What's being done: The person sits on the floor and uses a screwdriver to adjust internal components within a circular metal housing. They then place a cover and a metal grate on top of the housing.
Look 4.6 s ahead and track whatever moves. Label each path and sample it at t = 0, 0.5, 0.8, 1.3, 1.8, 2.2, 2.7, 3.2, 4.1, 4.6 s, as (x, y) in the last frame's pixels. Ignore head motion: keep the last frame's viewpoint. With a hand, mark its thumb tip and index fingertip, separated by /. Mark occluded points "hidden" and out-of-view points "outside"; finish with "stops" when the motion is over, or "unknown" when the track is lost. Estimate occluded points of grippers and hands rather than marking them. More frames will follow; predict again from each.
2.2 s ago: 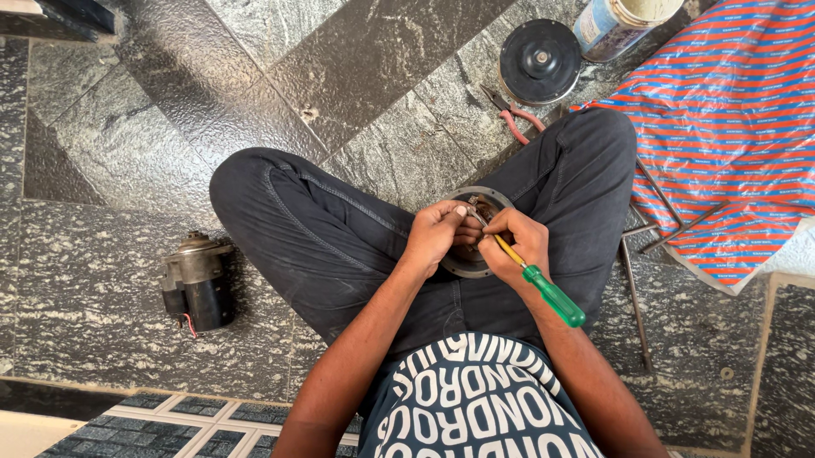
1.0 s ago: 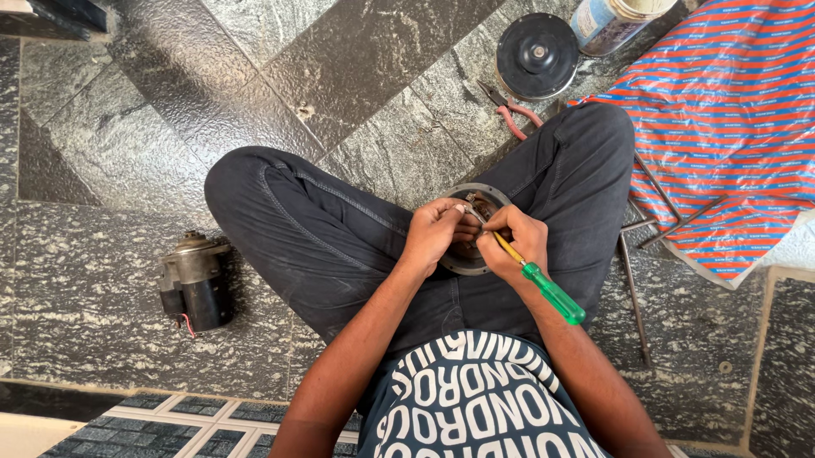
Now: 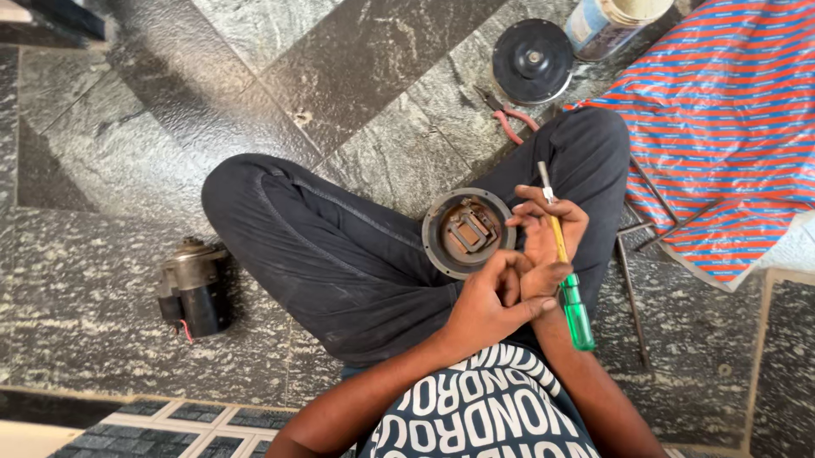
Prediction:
green-handled screwdriver: (565, 265) (546, 265) (542, 259) (536, 264) (528, 263) (532, 261) (550, 264) (523, 279) (518, 281) (519, 284)
small metal component: hidden hidden hidden hidden hidden hidden (464, 239) (468, 223) stops
left hand: (550, 305)/(530, 273) (530, 309)/(516, 279) (529, 307)/(514, 282) (524, 306)/(519, 271) (518, 309)/(515, 275) (519, 304)/(521, 268) (465, 240)/(454, 245) (463, 221)/(469, 213) stops
right hand: (567, 266)/(550, 205) (522, 274)/(537, 213) (501, 256)/(534, 208) (504, 257)/(532, 209) (488, 262)/(520, 212) (499, 255)/(525, 209) (532, 220)/(536, 200) (475, 236)/(476, 227) (474, 239)/(480, 233) (473, 241)/(480, 235)

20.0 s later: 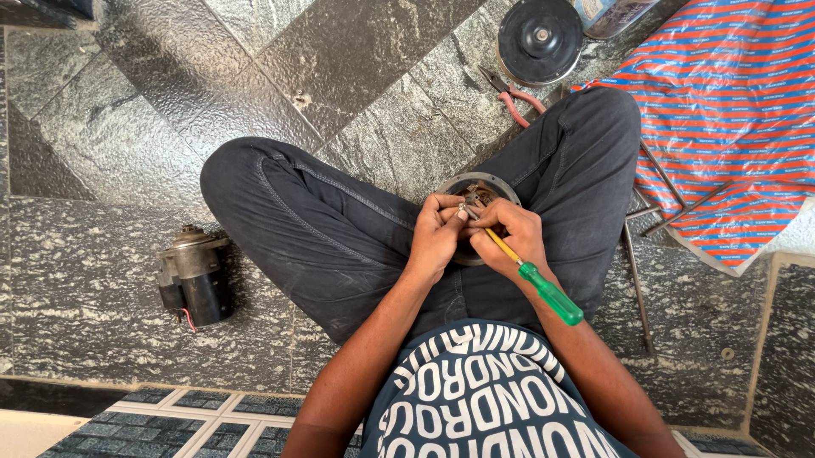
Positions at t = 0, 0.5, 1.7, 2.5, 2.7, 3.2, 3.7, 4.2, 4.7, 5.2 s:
green-handled screwdriver: (526, 270) (524, 268) (541, 255) stops

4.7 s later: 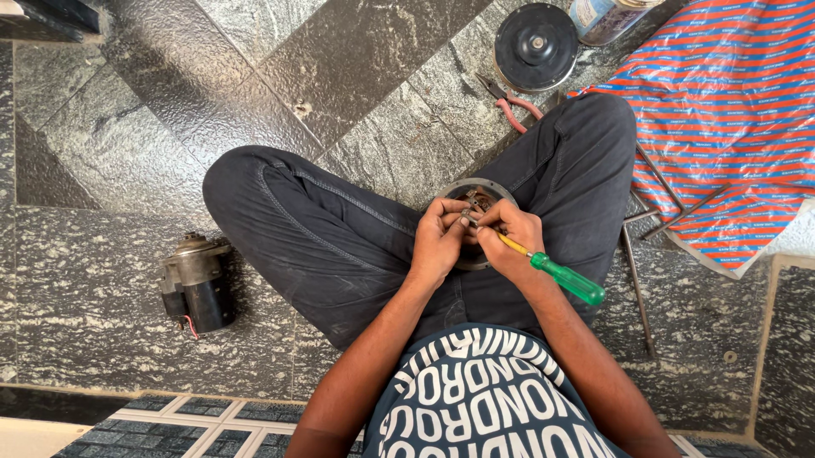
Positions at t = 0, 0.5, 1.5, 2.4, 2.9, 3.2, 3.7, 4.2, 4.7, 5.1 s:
green-handled screwdriver: (537, 260) (537, 259) (537, 271) (541, 250) (538, 244) (540, 246) (541, 246) (553, 248) (538, 267) (538, 265)
left hand: (465, 217)/(467, 207) (464, 218)/(467, 207) (363, 175)/(356, 192) (322, 201)/(330, 183) (372, 173)/(370, 167) (366, 179)/(348, 156) (348, 210)/(340, 190) (345, 210)/(345, 189) (354, 199)/(342, 190) (353, 190)/(338, 202)
right hand: (486, 225)/(484, 224) (483, 224)/(483, 224) (484, 227)/(487, 223) (485, 213)/(489, 208) (484, 210)/(486, 205) (483, 211)/(486, 207) (483, 212)/(487, 207) (492, 211)/(495, 207) (486, 236)/(490, 228) (484, 232)/(487, 226)

